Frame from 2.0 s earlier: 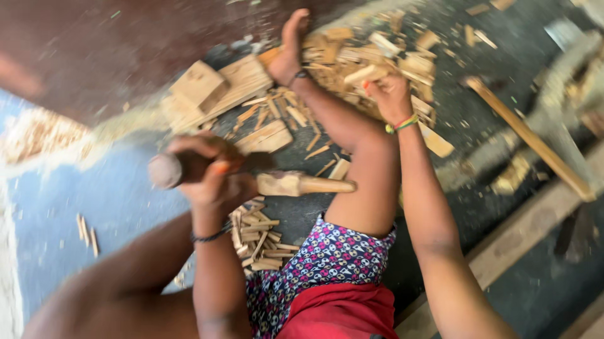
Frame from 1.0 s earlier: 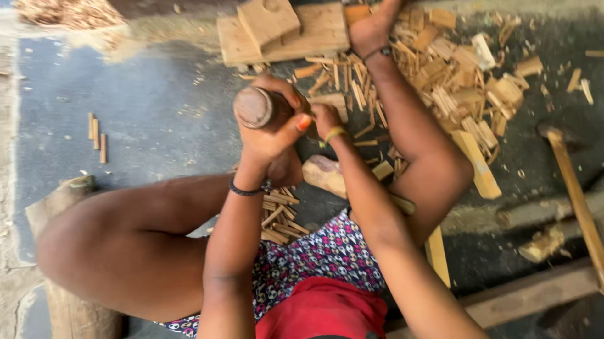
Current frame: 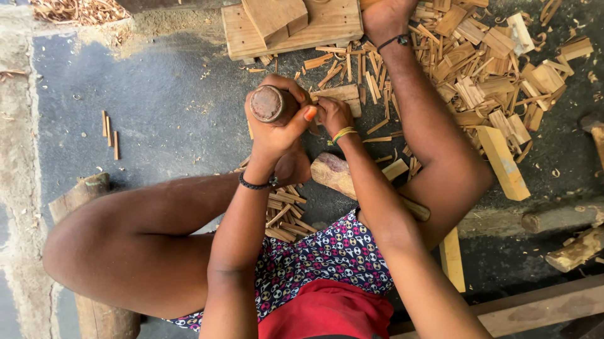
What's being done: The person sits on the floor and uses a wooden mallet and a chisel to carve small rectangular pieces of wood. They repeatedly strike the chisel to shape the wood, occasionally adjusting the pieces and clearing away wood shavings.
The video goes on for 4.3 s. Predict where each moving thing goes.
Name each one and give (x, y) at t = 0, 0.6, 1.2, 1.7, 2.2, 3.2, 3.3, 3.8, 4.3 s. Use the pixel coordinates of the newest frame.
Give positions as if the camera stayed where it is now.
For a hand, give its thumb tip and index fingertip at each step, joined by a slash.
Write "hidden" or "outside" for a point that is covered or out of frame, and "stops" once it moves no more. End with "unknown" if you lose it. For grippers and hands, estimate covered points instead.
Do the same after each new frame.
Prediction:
wooden-handled chisel: (276, 106) (296, 111) (327, 71) (353, 82) (321, 49) (338, 61) (338, 61) (342, 72) hidden
wooden mallet: (345, 181) (345, 181) (345, 181) (357, 185) (355, 187) (484, 149) (514, 146) (380, 83) (368, 81)
left hand: (314, 110)/(298, 98) (333, 112)/(316, 102) (353, 79)/(341, 66) (374, 93)/(366, 77) (348, 36)/(335, 37) (365, 69)/(355, 53) (363, 73)/(354, 59) (363, 87)/(364, 51) (366, 85)/(358, 56)
right hand: (319, 106)/(317, 103) (320, 105)/(321, 107) (331, 140)/(335, 123) (366, 217)/(378, 168) (378, 211)/(381, 166) (437, 181)/(490, 156) (445, 175)/(507, 146) (419, 103)/(474, 47) (415, 99)/(459, 37)

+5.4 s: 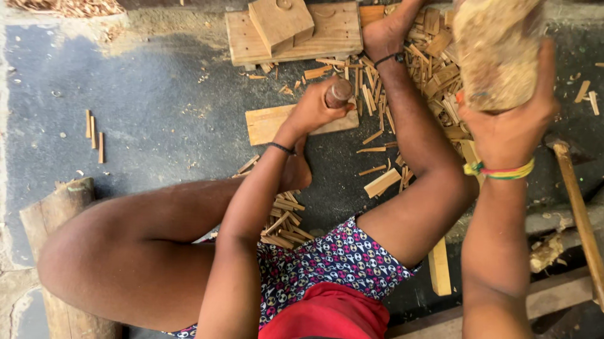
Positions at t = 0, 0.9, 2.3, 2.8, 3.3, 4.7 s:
wooden-handled chisel: (337, 95) (339, 89) (328, 68) (335, 96) (341, 94) (320, 86)
wooden mallet: (498, 64) (486, 81) (378, 87) (461, 75) (441, 74) (331, 92)
left hand: (353, 110)/(345, 93) (359, 97)/(348, 83) (346, 81)/(340, 43) (352, 107)/(344, 89) (358, 105)/(350, 85) (348, 92)/(343, 64)
right hand: (465, 101)/(534, 50) (447, 116)/(518, 80) (407, 92)/(448, 43) (450, 98)/(513, 45) (436, 101)/(483, 60) (395, 86)/(446, 32)

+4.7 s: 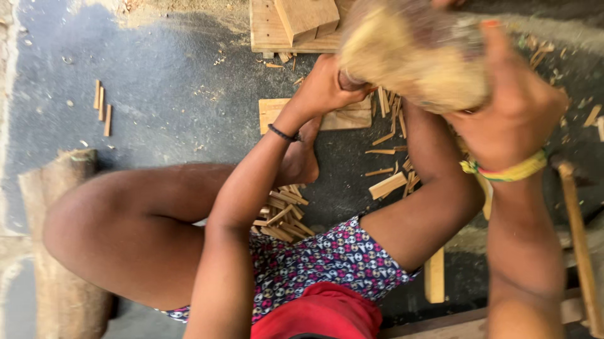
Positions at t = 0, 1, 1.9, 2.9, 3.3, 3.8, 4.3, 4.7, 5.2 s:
wooden-handled chisel: (347, 81) (342, 83) (337, 83) (383, 93) (319, 93) (217, 121) (212, 113) (196, 111) (210, 113)
wooden mallet: (425, 61) (414, 77) (421, 111) (448, 244) (464, 265) (469, 275) stops
bunch of split wood sticks: hidden hidden (354, 123) (354, 123) (354, 123) (354, 123) (339, 130) (281, 187) hidden
left hand: (375, 91)/(374, 61) (357, 94)/(357, 74) (354, 96)/(349, 73) (410, 113)/(398, 101) (350, 98)/(336, 94) (234, 113)/(218, 108) (230, 103)/(216, 99) (207, 97)/(194, 92) (227, 102)/(212, 98)
right hand: (428, 88)/(493, 36) (409, 103)/(467, 50) (418, 149)/(455, 100) (426, 254)/(458, 251) (447, 244)/(482, 239) (352, 146)/(371, 100) (338, 146)/(346, 129) (290, 203)/(294, 168) (262, 182)/(262, 157)

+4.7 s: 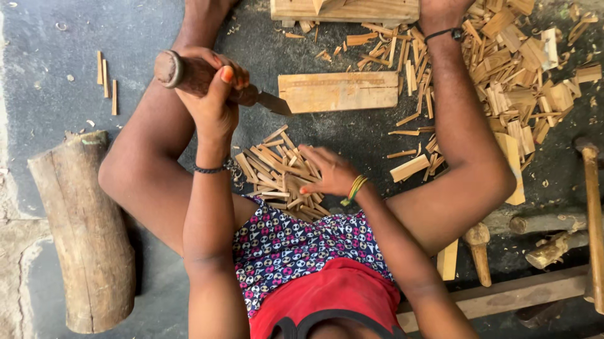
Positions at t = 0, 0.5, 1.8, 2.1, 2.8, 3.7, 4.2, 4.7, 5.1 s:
wooden-handled chisel: (215, 82) (230, 84) (267, 80) (301, 78) (271, 80) (288, 77) (290, 82) (287, 85) (288, 88)
flat wooden plank: (338, 92) (338, 92) (338, 92) (338, 92) (330, 96) (330, 95) (328, 97) (352, 80) (352, 80)
left hand: (228, 66)/(213, 59) (248, 73)/(232, 67) (286, 69)/(270, 61) (329, 81)/(316, 73) (291, 72)/(279, 65) (307, 78)/(297, 70) (309, 81)/(300, 72) (301, 81)/(292, 72) (295, 79)/(287, 70)
right hand: (306, 179)/(310, 143) (275, 156)/(274, 130) (338, 130)/(344, 115) (345, 127)/(351, 113) (351, 110)/(364, 90) (329, 130)/(345, 99) (354, 114)/(363, 102) (407, 93)/(404, 84) (453, 55)/(456, 50)

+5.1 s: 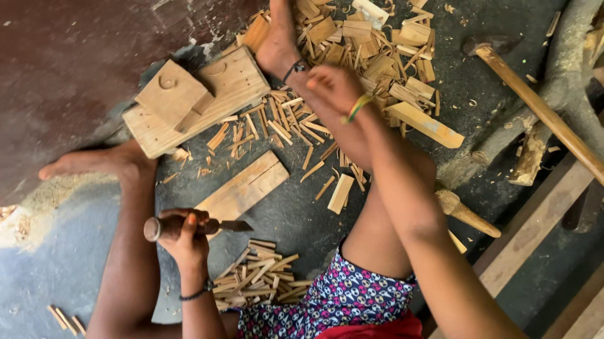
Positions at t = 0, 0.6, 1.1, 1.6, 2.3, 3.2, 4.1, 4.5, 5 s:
wooden-handled chisel: (193, 226) (196, 219) (205, 216) (202, 227) (203, 254) (197, 315) (189, 197) (211, 191) (210, 181)
small rectangular wood block: (413, 34) (413, 34) (414, 34) (413, 33) (397, 112) (298, 109) (253, 155) (251, 158) (259, 147)
left hand: (193, 216)/(183, 214) (195, 213)/(187, 209) (207, 210)/(199, 205) (202, 221)/(194, 215) (213, 247)/(198, 238) (247, 295)/(211, 278) (231, 176)/(207, 176) (244, 176)/(225, 175) (243, 167)/(223, 168)
right hand: (311, 84)/(312, 76) (382, 45)/(385, 37) (363, 54)/(378, 40) (416, 37)/(418, 32) (395, 130)/(392, 114) (303, 121)/(299, 113) (256, 156)/(257, 151) (254, 160)/(254, 153) (269, 146)/(266, 137)

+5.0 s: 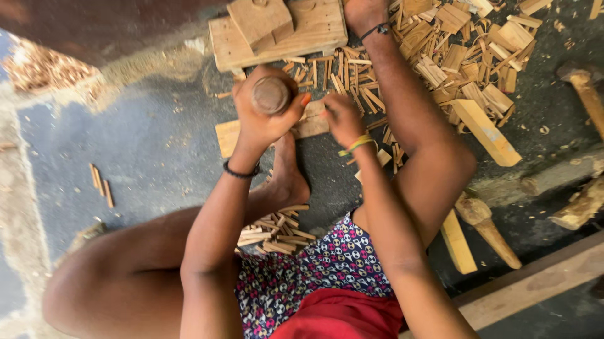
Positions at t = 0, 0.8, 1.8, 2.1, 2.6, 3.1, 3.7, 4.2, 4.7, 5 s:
wooden-handled chisel: (273, 97) (310, 103) (313, 86) (296, 86) (310, 88) (323, 94) (322, 92) (330, 111) (311, 101) (321, 108)
wooden mallet: (485, 226) (476, 239) (581, 193) (541, 165) (509, 173) (378, 113) (412, 135) (433, 95) (514, 148) (497, 144)
left hand: (307, 97)/(290, 89) (332, 105)/(320, 96) (335, 92)/(321, 79) (323, 95)/(311, 86) (331, 102)/(321, 84) (342, 109)/(331, 85) (341, 106)/(330, 88) (344, 120)/(336, 96) (334, 110)/(319, 96) (336, 118)/(327, 97)
right hand: (323, 111)/(323, 102) (476, 232)/(494, 228) (524, 199)/(554, 192) (489, 187)/(511, 189) (480, 169)/(524, 158) (424, 140)/(460, 117) (466, 121)/(500, 109) (456, 144)/(482, 120) (480, 148)/(543, 130) (468, 146)/(527, 131)

